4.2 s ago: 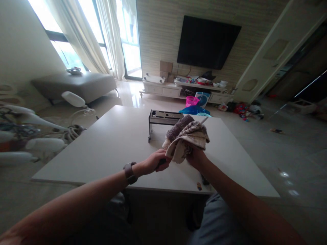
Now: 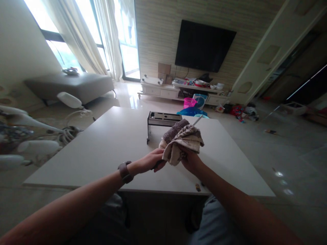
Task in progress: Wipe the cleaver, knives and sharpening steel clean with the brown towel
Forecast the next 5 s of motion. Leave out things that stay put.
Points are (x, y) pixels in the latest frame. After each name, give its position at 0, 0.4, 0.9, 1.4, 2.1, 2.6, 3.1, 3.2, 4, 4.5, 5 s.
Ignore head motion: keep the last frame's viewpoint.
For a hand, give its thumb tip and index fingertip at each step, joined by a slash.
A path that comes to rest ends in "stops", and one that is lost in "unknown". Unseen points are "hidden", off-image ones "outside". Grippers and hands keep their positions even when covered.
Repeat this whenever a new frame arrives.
sharpening steel with black handle: (178, 142) (180, 144) (178, 145) (173, 137) (179, 143) (179, 146) (178, 146) (178, 145) (178, 143) (181, 142) (177, 147)
brown patterned towel: (182, 141) (184, 140) (202, 130) (212, 128) (196, 136) (181, 142) (208, 129) (212, 129) (196, 135) (184, 139) hidden
left hand: (170, 156)/(165, 164) (171, 160)/(165, 163) (172, 158)/(164, 161) (168, 154)/(160, 156) (168, 158)/(161, 160) (171, 164)/(167, 163) (170, 161)/(162, 163) (170, 161)/(161, 163) (169, 158)/(168, 161) (171, 160)/(167, 163) (170, 161)/(162, 164)
right hand: (177, 145)/(179, 139) (178, 143)/(182, 135) (196, 131)/(201, 126) (208, 126)/(209, 123) unknown

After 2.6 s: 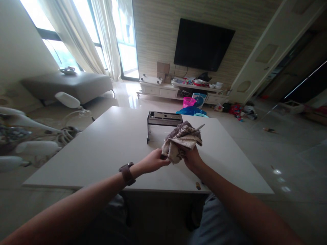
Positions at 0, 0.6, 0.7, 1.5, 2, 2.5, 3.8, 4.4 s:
brown patterned towel: (182, 141) (208, 128) (212, 127) (196, 134) (185, 138) hidden (181, 142) (197, 131)
right hand: (177, 142)/(181, 135) (204, 127)/(208, 122) (208, 125)/(211, 122) unknown

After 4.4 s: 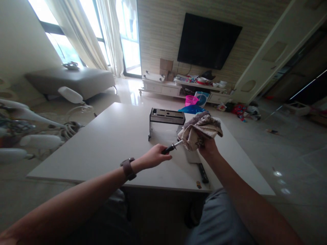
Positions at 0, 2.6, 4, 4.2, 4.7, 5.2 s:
brown patterned towel: (200, 130) (183, 140) stops
right hand: (196, 130)/(201, 125) (178, 142)/(182, 135) stops

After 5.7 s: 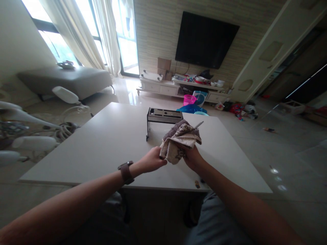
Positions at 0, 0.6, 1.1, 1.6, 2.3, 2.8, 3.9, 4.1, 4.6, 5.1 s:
sharpening steel with black handle: (178, 143) (178, 143) (177, 143) (180, 141) (177, 143) (177, 143) (175, 142) (170, 144) (178, 142) (177, 143)
brown patterned towel: (180, 141) (180, 141) (179, 142) (183, 138) (203, 129) (178, 143) (199, 130) (187, 134) (180, 140) (200, 128)
left hand: (166, 162)/(167, 161) (167, 162)/(166, 162) (166, 162)/(167, 162) (166, 163)/(165, 161) (167, 161)/(161, 161) (171, 162)/(172, 159) (170, 159)/(160, 161) (168, 157)/(160, 159) (170, 162)/(168, 160) (172, 161)/(163, 160)
right hand: (176, 142)/(178, 135) (175, 142)/(179, 135) (175, 142)/(178, 136) (180, 138)/(184, 131) (201, 126)/(202, 124) (175, 143)/(178, 137) (197, 128)/(197, 125) (185, 136)/(187, 133) (175, 141)/(178, 134) (197, 127)/(201, 124)

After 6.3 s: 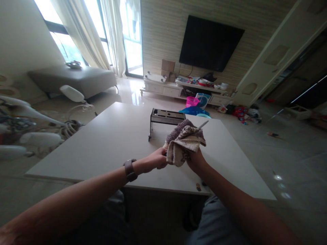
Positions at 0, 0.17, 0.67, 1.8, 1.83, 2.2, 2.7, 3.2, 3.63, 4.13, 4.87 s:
sharpening steel with black handle: (183, 142) (183, 142) (180, 144) (182, 135) (182, 135) (183, 142) (178, 145) (182, 144) (179, 134) (182, 145) (181, 145)
brown patterned towel: (185, 141) (186, 140) (203, 130) (189, 139) (189, 139) (184, 142) (199, 133) (214, 129) (210, 129) (183, 142) (212, 129)
left hand: (172, 164)/(168, 162) (173, 164)/(169, 162) (174, 163)/(165, 160) (172, 158)/(163, 158) (173, 158)/(165, 159) (173, 162)/(171, 162) (173, 162)/(165, 160) (172, 161)/(165, 160) (166, 159)/(160, 156) (168, 166)/(167, 163) (170, 159)/(164, 160)
right hand: (181, 142)/(184, 136) (182, 140)/(185, 135) (200, 131)/(204, 126) unknown

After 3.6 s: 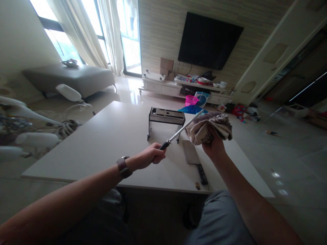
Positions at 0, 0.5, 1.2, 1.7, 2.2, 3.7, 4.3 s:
sharpening steel with black handle: (177, 133) (181, 144) (179, 144) (179, 136) (181, 142) stops
brown patterned towel: (209, 128) (182, 142) (211, 128) (201, 130) (182, 142) (180, 141) (201, 129)
left hand: (165, 158)/(159, 156) (167, 166)/(165, 163) (169, 159)/(162, 160) (170, 160)/(159, 157) (168, 166)/(174, 157) (167, 165)/(168, 160) (171, 166)/(164, 162)
right hand: (206, 126)/(207, 123) (180, 142)/(181, 138) (208, 127)/(212, 123) (198, 130)/(201, 126) (178, 142)/(180, 136) (180, 142)/(180, 138) (198, 129)/(202, 126)

